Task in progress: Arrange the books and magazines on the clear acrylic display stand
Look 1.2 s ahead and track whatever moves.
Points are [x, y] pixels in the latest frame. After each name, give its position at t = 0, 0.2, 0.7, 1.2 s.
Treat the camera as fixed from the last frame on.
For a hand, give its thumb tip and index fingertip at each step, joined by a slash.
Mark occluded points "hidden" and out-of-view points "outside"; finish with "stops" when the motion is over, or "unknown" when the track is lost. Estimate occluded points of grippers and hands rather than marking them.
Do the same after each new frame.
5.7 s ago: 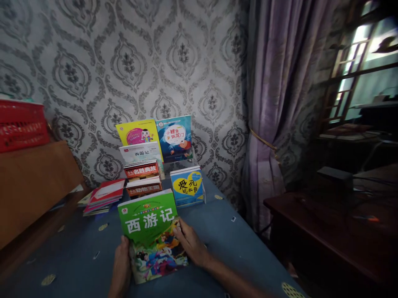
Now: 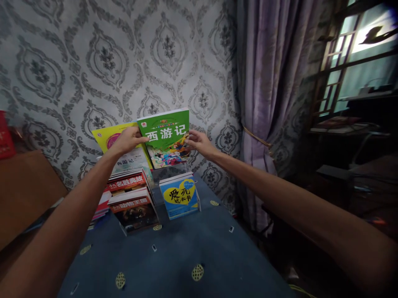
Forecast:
green Journey to the West book: [166, 141] [163, 142] [163, 148] [163, 153]
left hand: [153, 140]/[151, 137] [149, 142]/[147, 140] [150, 147]/[148, 144] [147, 145]/[140, 147]
right hand: [183, 141]/[182, 134] [180, 142]/[179, 136] [178, 147]/[177, 141] [178, 149]/[178, 146]

